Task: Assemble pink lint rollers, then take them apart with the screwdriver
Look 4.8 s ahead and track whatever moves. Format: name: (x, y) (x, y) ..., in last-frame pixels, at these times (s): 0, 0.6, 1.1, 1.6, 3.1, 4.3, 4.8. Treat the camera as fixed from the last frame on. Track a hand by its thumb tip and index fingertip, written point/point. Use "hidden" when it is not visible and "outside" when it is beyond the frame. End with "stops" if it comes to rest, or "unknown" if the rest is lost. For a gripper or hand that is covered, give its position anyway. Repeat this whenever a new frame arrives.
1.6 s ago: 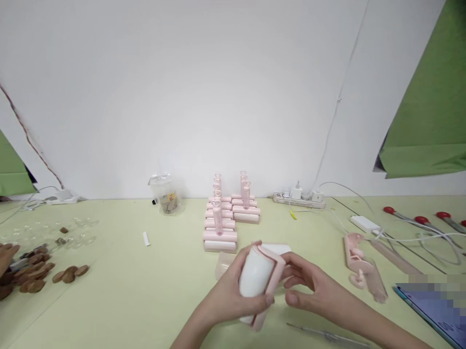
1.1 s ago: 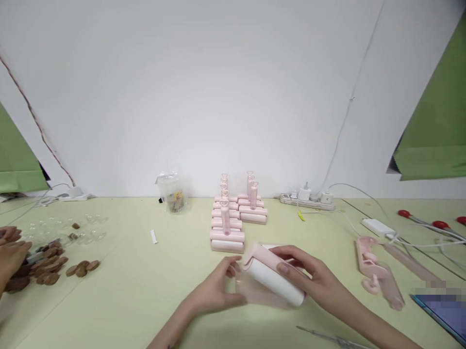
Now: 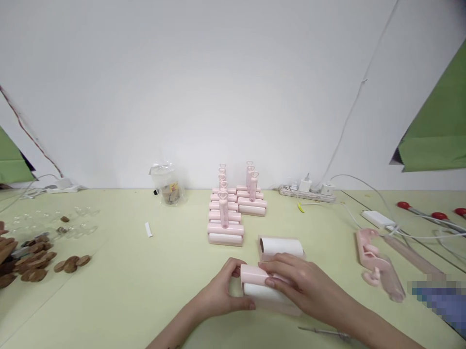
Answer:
pink lint roller head with white roll: (269, 286) (272, 290) (269, 288) (270, 291) (280, 294) (277, 295) (274, 297)
translucent pink roller cover: (271, 304) (273, 306) (270, 304) (271, 305) (280, 309) (275, 306) (273, 311)
translucent pink tube handle: (392, 283) (392, 283) (387, 280) hidden (278, 261) (279, 262) (278, 275)
pink heart-shaped loop cap: (372, 276) (372, 276) (372, 276) hidden hidden (287, 244) (283, 247)
left hand: (253, 310)/(247, 272) (248, 305)/(245, 265) (249, 304)/(248, 270) (251, 306)/(249, 270) (297, 274)/(265, 214) (299, 272)/(288, 264) (287, 266)/(286, 264)
right hand: (270, 276)/(259, 271) (322, 228)/(324, 232) (376, 267)/(382, 249) unknown

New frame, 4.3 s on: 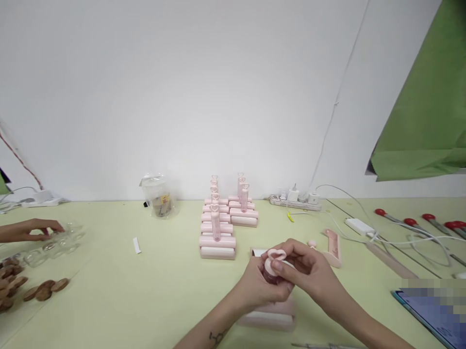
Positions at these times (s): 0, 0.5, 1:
translucent pink roller cover: (268, 324) (265, 329) (269, 334)
translucent pink tube handle: (271, 276) (270, 290) (269, 292)
left hand: (290, 285)/(279, 277) (277, 280)/(277, 278) (258, 259)/(278, 271)
right hand: (272, 265)/(274, 263) (265, 261)/(282, 265) (252, 264)/(240, 262)

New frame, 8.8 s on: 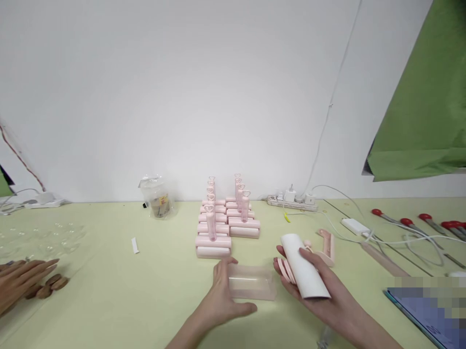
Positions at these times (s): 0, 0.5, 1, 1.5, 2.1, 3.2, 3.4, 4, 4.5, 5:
white adhesive paper roll: (304, 267) (285, 289) (272, 309) (243, 265) (254, 283) (222, 265) (225, 270) (242, 282) (245, 288) (269, 326)
round pink roll end plug: (282, 269) (258, 286) (256, 280) (218, 253) (233, 264) (218, 238) (220, 241) (235, 248) hidden hidden
round pink roll end plug: (290, 271) (269, 287) (260, 329) (279, 265) (275, 298) (231, 292) (235, 296) (251, 315) hidden hidden
pink U-shaped roller frame: (327, 247) (327, 247) (327, 247) (327, 247) (327, 247) (331, 252) (332, 252) (266, 285) (263, 290) (294, 322)
left hand: (251, 300)/(237, 264) (260, 289)/(259, 274) (253, 279)/(264, 270) (223, 257)/(225, 243) (234, 264)/(237, 255) (221, 241)/(227, 246) (223, 244)/(229, 249) (238, 252)/(243, 251) (268, 287)/(248, 248) outside/(290, 302)
right hand: (293, 254)/(282, 245) (277, 273)/(265, 268) (270, 320)/(251, 314) (283, 263)/(273, 257) (279, 289)/(268, 273) unknown

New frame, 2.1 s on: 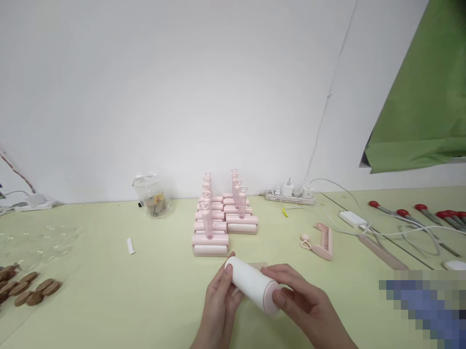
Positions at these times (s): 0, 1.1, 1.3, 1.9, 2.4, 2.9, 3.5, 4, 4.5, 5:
white adhesive paper roll: (252, 284) (222, 264) (225, 269) (242, 281) (245, 287) (268, 326) (262, 300) (260, 296) (246, 283) (253, 290)
translucent pink roller cover: (257, 268) (257, 268) (257, 268) (257, 268) (257, 268) (257, 268) (257, 268) (253, 283) (250, 294) (253, 297)
round pink roll end plug: (230, 264) (214, 237) (217, 240) (232, 247) hidden hidden hidden hidden hidden hidden
round pink roll end plug: (273, 298) (228, 293) (232, 297) (249, 316) hidden hidden hidden hidden hidden hidden
pink U-shaped roller frame: (324, 241) (328, 247) (329, 248) (263, 285) (260, 290) (293, 323) (281, 292) (261, 269) (247, 270) (252, 277)
left hand: (232, 264)/(235, 253) (217, 240)/(224, 245) (220, 243)/(226, 248) (235, 251)/(240, 250) (267, 287)/(246, 246) outside/(289, 302) (274, 334)/(278, 283) (272, 318)/(259, 257) (244, 303)/(237, 267) (240, 305)/(236, 268)

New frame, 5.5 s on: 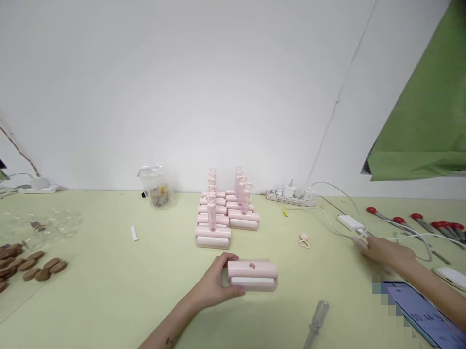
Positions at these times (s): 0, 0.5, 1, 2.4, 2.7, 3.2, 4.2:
white adhesive paper roll: (252, 281) (255, 281) (256, 283) (253, 282) (254, 284) (254, 284) (259, 290)
pink U-shaped roller frame: (253, 269) (254, 269) (256, 271) (258, 273) (258, 275) (257, 275) (261, 282)
translucent pink tube handle: (368, 252) (262, 262) (245, 259) (258, 242) (256, 242) (259, 252) (259, 254)
pink heart-shaped loop cap: (304, 240) hidden hidden (287, 215) (262, 229) (262, 232) (259, 229)
left hand: (241, 294)/(237, 263) (243, 296)/(238, 263) (243, 295)/(238, 264) (275, 238)/(258, 249) (270, 248)/(263, 244) (275, 261)/(260, 247) (251, 227)/(256, 246)
right hand: (356, 235)/(368, 249) (272, 263)/(262, 264) (258, 260)/(263, 259) (281, 216)/(274, 221) (256, 233)/(250, 236) (246, 235)/(256, 240) (243, 244)/(233, 244)

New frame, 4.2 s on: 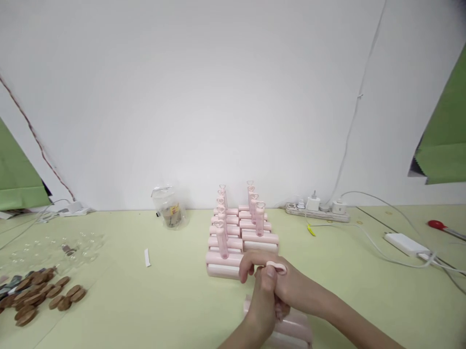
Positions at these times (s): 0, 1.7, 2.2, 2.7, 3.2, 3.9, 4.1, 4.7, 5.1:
white adhesive paper roll: (286, 340) (265, 265) stops
pink U-shaped roller frame: (289, 328) (265, 254) stops
translucent pink tube handle: (279, 305) (263, 234) stops
pink heart-shaped loop cap: (276, 268) (262, 213) stops
right hand: (259, 281)/(246, 281) (298, 245)/(297, 238) (309, 233)/(302, 232) (311, 233)/(304, 231) (313, 235)/(306, 234) stops

